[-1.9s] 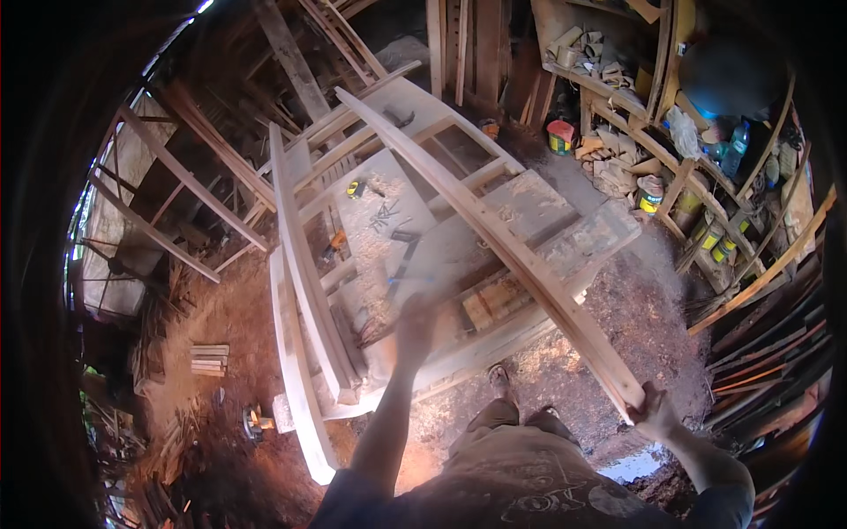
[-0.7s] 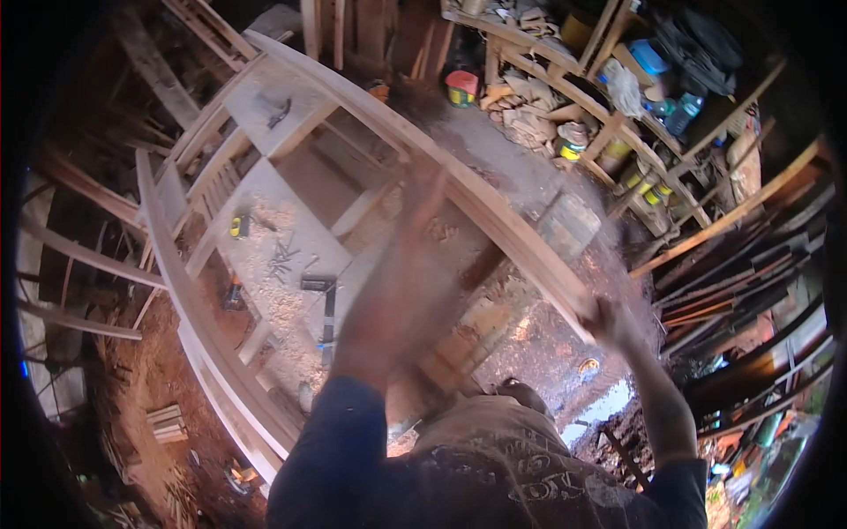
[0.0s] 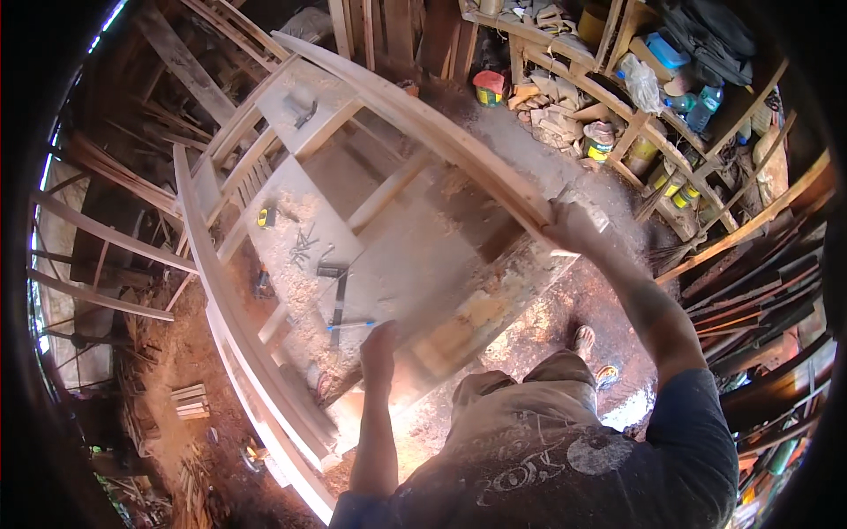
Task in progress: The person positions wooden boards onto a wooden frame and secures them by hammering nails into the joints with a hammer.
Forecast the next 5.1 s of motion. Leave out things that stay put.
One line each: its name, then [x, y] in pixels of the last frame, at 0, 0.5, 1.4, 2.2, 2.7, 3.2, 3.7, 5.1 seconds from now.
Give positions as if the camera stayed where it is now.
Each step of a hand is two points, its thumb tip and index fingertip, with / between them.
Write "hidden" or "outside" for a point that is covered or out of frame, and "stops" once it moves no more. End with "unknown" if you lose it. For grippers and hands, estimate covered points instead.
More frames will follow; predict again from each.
long wooden board: [430, 126] [456, 105] [399, 68] [360, 72] [358, 113] stops
claw hammer with wooden handle: [300, 107] [300, 107] [300, 107] [294, 113] [292, 118] [345, 226] [391, 254] hidden
left hand: [390, 324]/[394, 319] [509, 219]/[478, 214] [507, 186]/[473, 181] [514, 182]/[478, 196] [627, 166]/[638, 180] [606, 191]/[610, 202] [683, 216]/[680, 210] [393, 519]/[390, 517]
right hand: [544, 225]/[551, 213] [652, 281]/[650, 283] [610, 126]/[608, 126] [303, 117]/[302, 116] [291, 125]/[284, 131] [353, 215]/[344, 224] [382, 262]/[371, 258] [354, 376]/[343, 368]

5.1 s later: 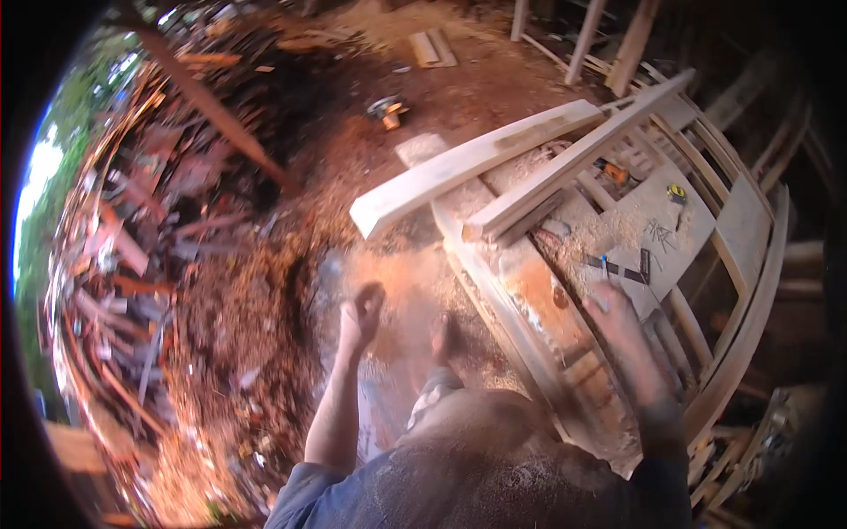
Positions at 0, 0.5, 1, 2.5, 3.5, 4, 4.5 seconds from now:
long wooden board: [754, 317] [754, 317] [754, 317] [754, 317] [754, 317] [722, 395] [723, 362]
long wooden board: [582, 148] [582, 148] [582, 148] [593, 139] [602, 126] [611, 127] [611, 127]
wide curved wooden board: [476, 156] [492, 157] [482, 139] [655, 351] [650, 355] [664, 358] [663, 330]
left hand: [380, 293]/[377, 286] [414, 196]/[400, 209] [386, 193]/[369, 217] [495, 208]/[497, 186] [475, 202]/[474, 168] [601, 277]/[598, 272] [622, 300]/[600, 295]
right hand: [589, 300]/[593, 286] [509, 146]/[519, 154] [478, 138]/[482, 146] [690, 361]/[682, 361] [693, 363]/[688, 352] [681, 456]/[691, 473] [656, 446]/[664, 447]

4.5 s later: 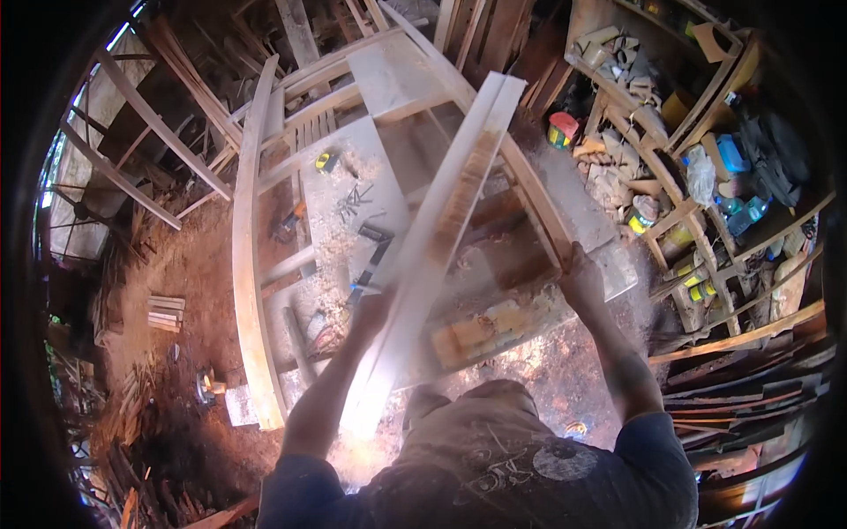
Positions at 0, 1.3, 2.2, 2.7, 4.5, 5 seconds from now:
long wooden board: [507, 148] [482, 168] stops
wide curved wooden board: [430, 251] [367, 319] [365, 326] [369, 334] [395, 299] [395, 299]
claw hammer with wooden handle: [426, 255] [426, 255] [426, 255] [426, 255] [440, 209] [382, 187]
left hand: [393, 286]/[389, 300] [318, 361]/[296, 349] [318, 323]/[315, 320] [319, 300]/[321, 296] [88, 366]/[96, 391] [82, 351]/[80, 367]
right hand: [566, 260]/[572, 246] [437, 220]/[440, 218] [356, 215]/[364, 198] [359, 217]/[362, 213] [465, 205]/[473, 208] [424, 189]/[421, 179]

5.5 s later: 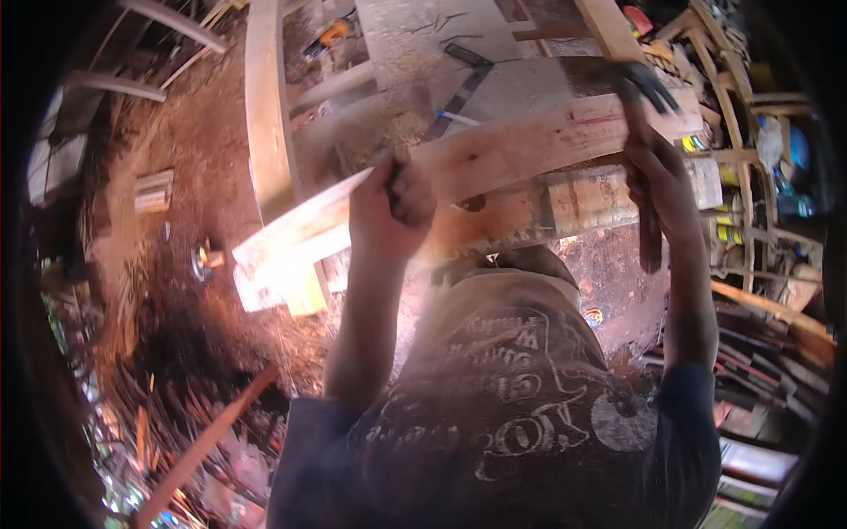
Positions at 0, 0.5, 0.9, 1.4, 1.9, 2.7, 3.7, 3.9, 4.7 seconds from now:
claw hammer with wooden handle: [642, 152] [716, 220] [687, 249] [657, 315] [668, 292] [680, 273] [707, 261] [707, 274] [713, 252]
handful of metal nails: [396, 185] [341, 250] [375, 286] [473, 250] [616, 199] [656, 176] hidden hidden hidden
left hand: [389, 154]/[400, 159] [324, 240]/[335, 237] [365, 293]/[377, 299] [407, 266]/[411, 269] [637, 191]/[629, 184] [670, 177]/[662, 169] [683, 155]/[678, 146] [683, 150]/[677, 145] [658, 180]/[655, 172]
right hand: [631, 147]/[625, 147] [717, 232]/[716, 230] [686, 256]/[683, 251] [659, 323]/[658, 319] [675, 307]/[670, 310] [685, 283]/[678, 286] [709, 270]/[702, 271] [710, 286]/[705, 289] [719, 273]/[714, 272]

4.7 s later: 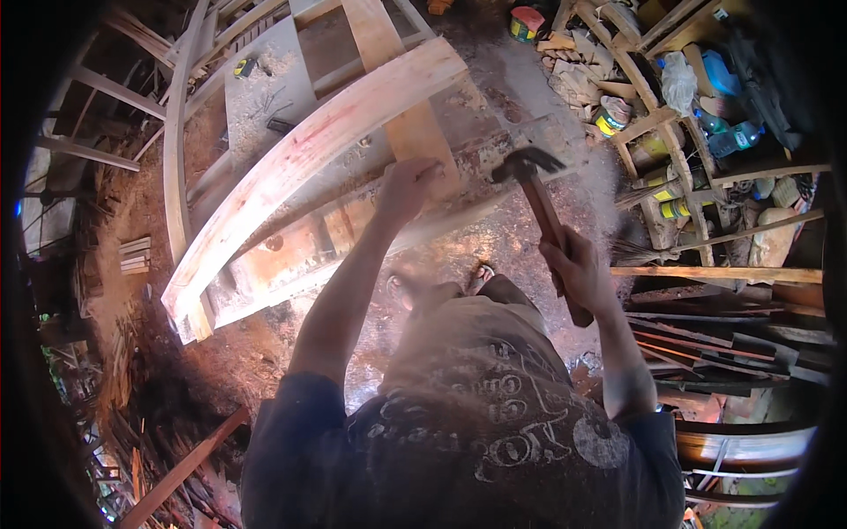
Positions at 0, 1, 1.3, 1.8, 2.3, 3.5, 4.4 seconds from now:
claw hammer with wooden handle: [549, 225] [508, 165] [500, 186] [502, 176] [515, 181] [440, 199] [475, 196]
handful of metal nails: hidden [446, 170] [443, 167] [445, 163] [378, 242] [416, 226] [437, 227]
left hand: [436, 170]/[437, 164] [443, 178]/[448, 171] [447, 173]/[453, 168] [449, 172]/[448, 174] [364, 213]/[369, 225] [390, 211]/[407, 209] [450, 235]/[449, 224]
right hand: [545, 246]/[547, 248] [514, 188]/[531, 183] [501, 201]/[521, 195] [510, 180]/[532, 180] [511, 191]/[530, 190] [422, 240]/[435, 221] [462, 227]/[473, 224]

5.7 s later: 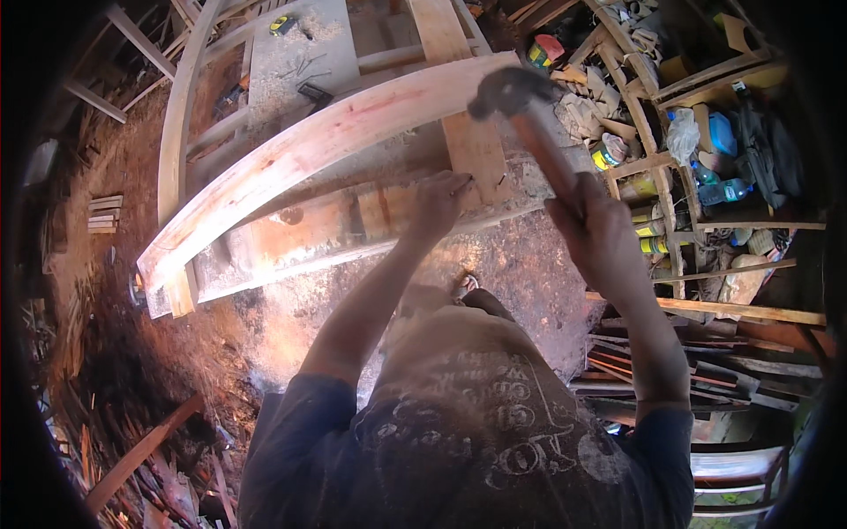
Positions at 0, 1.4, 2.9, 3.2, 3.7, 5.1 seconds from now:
claw hammer with wooden handle: [553, 165] [523, 164] [519, 209] [532, 211] [544, 208] [515, 196]
handful of metal nails: [462, 186] hidden [478, 222] [485, 241] [460, 179] hidden
left hand: [468, 186]/[467, 179] [470, 142]/[459, 133] [471, 209]/[478, 202] [491, 241]/[490, 229] [465, 179]/[466, 177] [476, 140]/[477, 131]
right hand: [551, 205]/[573, 198] [536, 202]/[553, 190] [495, 239]/[508, 225] [519, 243]/[528, 234] [532, 234]/[542, 233] [525, 221]/[539, 215]

